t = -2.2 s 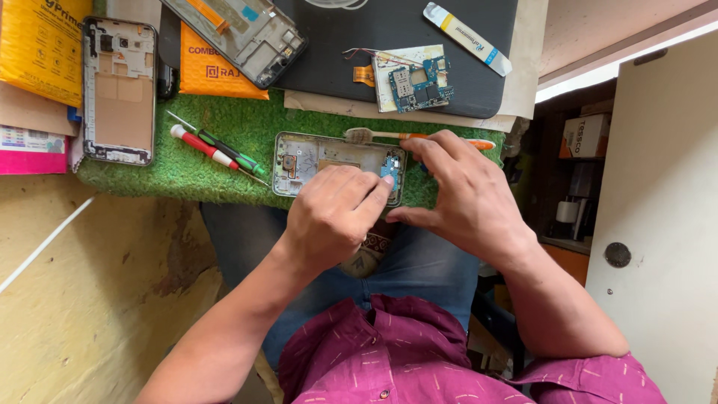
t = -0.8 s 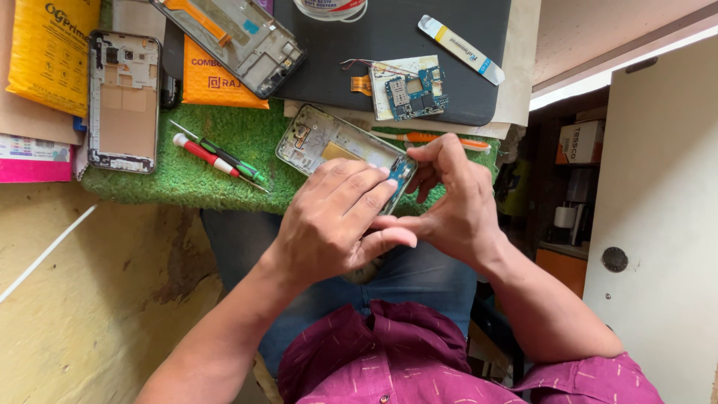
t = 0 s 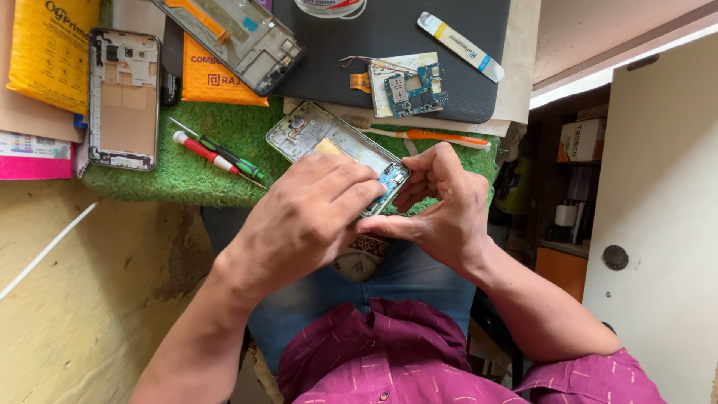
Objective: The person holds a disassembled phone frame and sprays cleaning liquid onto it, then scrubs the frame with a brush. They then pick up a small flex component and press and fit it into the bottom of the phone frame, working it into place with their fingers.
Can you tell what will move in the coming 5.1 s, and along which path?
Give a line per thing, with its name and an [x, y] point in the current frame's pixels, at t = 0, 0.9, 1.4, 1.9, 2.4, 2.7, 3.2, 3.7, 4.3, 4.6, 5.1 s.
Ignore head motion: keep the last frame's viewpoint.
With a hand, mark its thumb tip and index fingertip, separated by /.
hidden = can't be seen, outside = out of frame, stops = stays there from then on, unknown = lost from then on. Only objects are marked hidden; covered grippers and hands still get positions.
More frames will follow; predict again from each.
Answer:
light green phone frame: [338, 158] [368, 178] [367, 175] [374, 171] stops
small blue charging board: [388, 184] [390, 230] [380, 229] [427, 174] [399, 201] [395, 198] [384, 211] [388, 212] [397, 215] [392, 214] [391, 215]
left hand: [362, 225]/[377, 187] [361, 233]/[373, 220] [358, 237]/[355, 223] [355, 218]/[351, 215] [363, 218]/[353, 211] [367, 224]/[357, 213] [366, 223]/[356, 212] [364, 226]/[357, 213] [363, 225]/[380, 209] [358, 226]/[375, 208] [359, 225]/[370, 211]
right hand: [365, 227]/[408, 171] [408, 232]/[390, 202] [396, 233]/[379, 210] [442, 181]/[442, 152] [424, 212]/[418, 192] [411, 214]/[414, 194] [409, 220]/[411, 208] [414, 214]/[409, 200] [421, 195]/[415, 165] [401, 241]/[412, 208] [398, 238]/[410, 206]

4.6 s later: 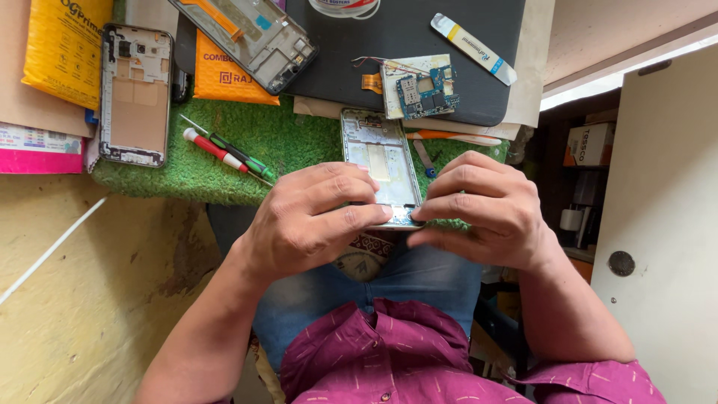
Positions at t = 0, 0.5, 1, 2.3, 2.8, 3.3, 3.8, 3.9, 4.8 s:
small blue charging board: [401, 215] [399, 217] [392, 218] [394, 224] [383, 226] [389, 226] [387, 226] [392, 224] [398, 227]
left hand: [366, 227]/[384, 209] [367, 226]/[379, 212] [372, 229]/[377, 215] [367, 235]/[370, 211] [366, 237]/[369, 216] [365, 239]/[373, 216] [362, 230]/[383, 213] [361, 233]/[383, 215] [372, 235]/[382, 221]
right hand: [408, 242]/[421, 209] [405, 240]/[418, 207] [405, 237]/[399, 209] [402, 243]/[396, 205] [403, 241]/[389, 214] [398, 238]/[406, 216] [400, 238]/[401, 220] [400, 240]/[402, 221] [404, 253]/[417, 211]

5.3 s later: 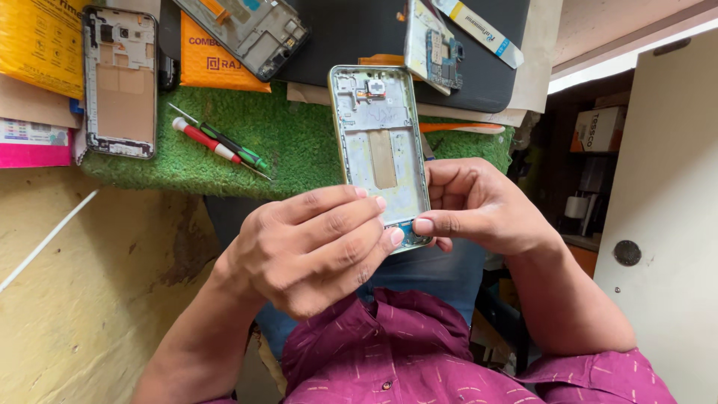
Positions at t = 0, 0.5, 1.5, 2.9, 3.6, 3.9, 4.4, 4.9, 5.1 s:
light green phone frame: [380, 159] [358, 183] [396, 117] [410, 125] [403, 121] [405, 124] [406, 123] [393, 116] [394, 119]
small blue charging board: [408, 233] [393, 240] [393, 202] [396, 212] [393, 208] [398, 213] stops
left hand: [368, 248]/[390, 228] [376, 316]/[373, 234] [386, 200]/[381, 155] [385, 209]/[378, 163] [383, 205]/[372, 162] [387, 209]/[373, 165] [386, 210]/[374, 167] [382, 205]/[369, 159] [391, 210]/[379, 168]
right hand: [420, 227]/[402, 208] [408, 229]/[387, 217] [403, 197]/[397, 164] [408, 206]/[402, 159] [405, 205]/[395, 168] [412, 208]/[402, 168] [411, 204]/[400, 175] [411, 210]/[398, 184] [415, 208]/[400, 187]

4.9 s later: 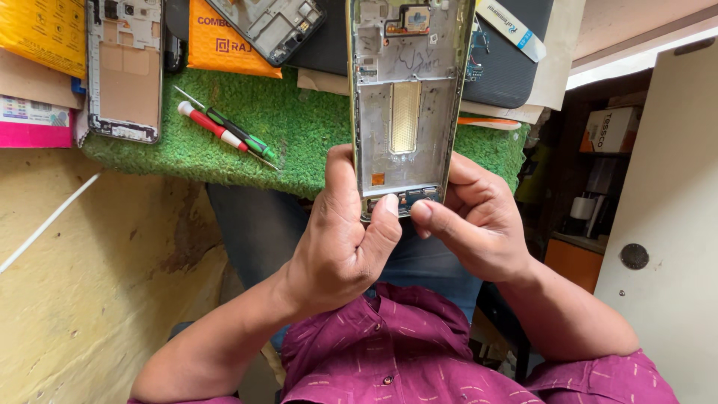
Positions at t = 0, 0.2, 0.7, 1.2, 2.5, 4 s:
light green phone frame: [406, 108] [408, 112] [407, 121] [392, 112] [372, 160] [370, 135]
small blue charging board: [409, 201] [410, 206] [412, 214] [404, 206] [386, 238] [379, 218]
left hand: [392, 200]/[380, 152] [401, 205]/[390, 161] [386, 217]/[385, 165] [378, 201]/[374, 153] [337, 170]/[373, 135] [328, 181]/[369, 121]
right hand: [420, 206]/[407, 179] [424, 204]/[410, 181] [429, 211]/[413, 158] [422, 230]/[426, 145] [394, 253]/[395, 219] [403, 212]/[391, 205]

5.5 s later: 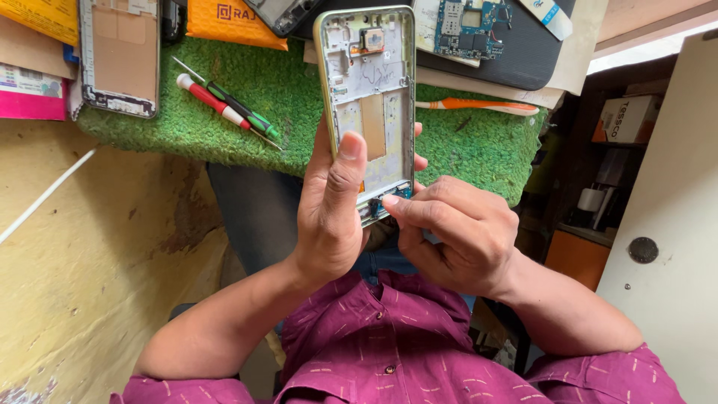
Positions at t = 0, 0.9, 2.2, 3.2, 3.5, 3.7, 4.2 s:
light green phone frame: [371, 119] [354, 105] [331, 105] [342, 108] [348, 109] [350, 110] [357, 116]
small flex cable with blue tip: hidden hidden [449, 158] [432, 181] [434, 183] stops
left hand: [342, 143]/[377, 102] [375, 192]/[358, 103] [376, 200]/[365, 114] [376, 196]/[372, 118] [374, 197]/[369, 116] [374, 199]/[371, 120] [378, 203]/[381, 127]
right hand: [405, 212]/[394, 198] [438, 173]/[426, 171] [460, 170]/[466, 149] [436, 188]/[431, 176] [435, 182]/[434, 174] [431, 181]/[433, 174] [430, 185]/[431, 177]

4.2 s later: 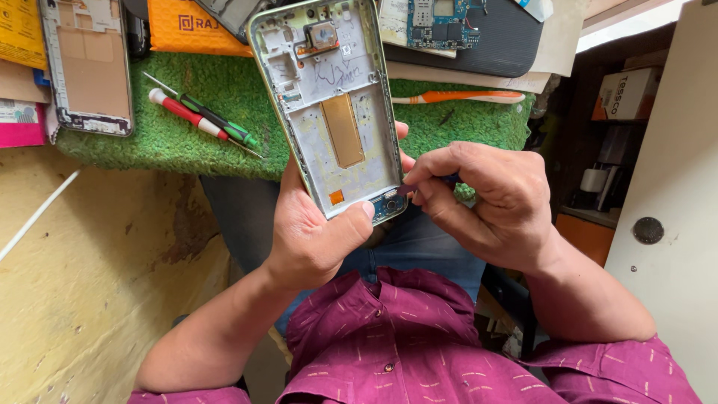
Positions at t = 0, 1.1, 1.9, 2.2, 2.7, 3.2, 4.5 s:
light green phone frame: [337, 118] [353, 125] [333, 116] [335, 120] [338, 122] [334, 117] [325, 117]
left hand: [366, 205]/[363, 127] [376, 205]/[369, 134] [373, 201]/[373, 129] [375, 202]/[374, 137] [381, 207]/[372, 137] [371, 210]/[380, 137] [375, 203]/[380, 137]
right hand: [418, 182]/[418, 175] [411, 201]/[405, 186] [434, 182]/[425, 183] [414, 199]/[407, 192] [412, 198]/[404, 191] [414, 194]/[410, 194] [397, 203]/[390, 191]

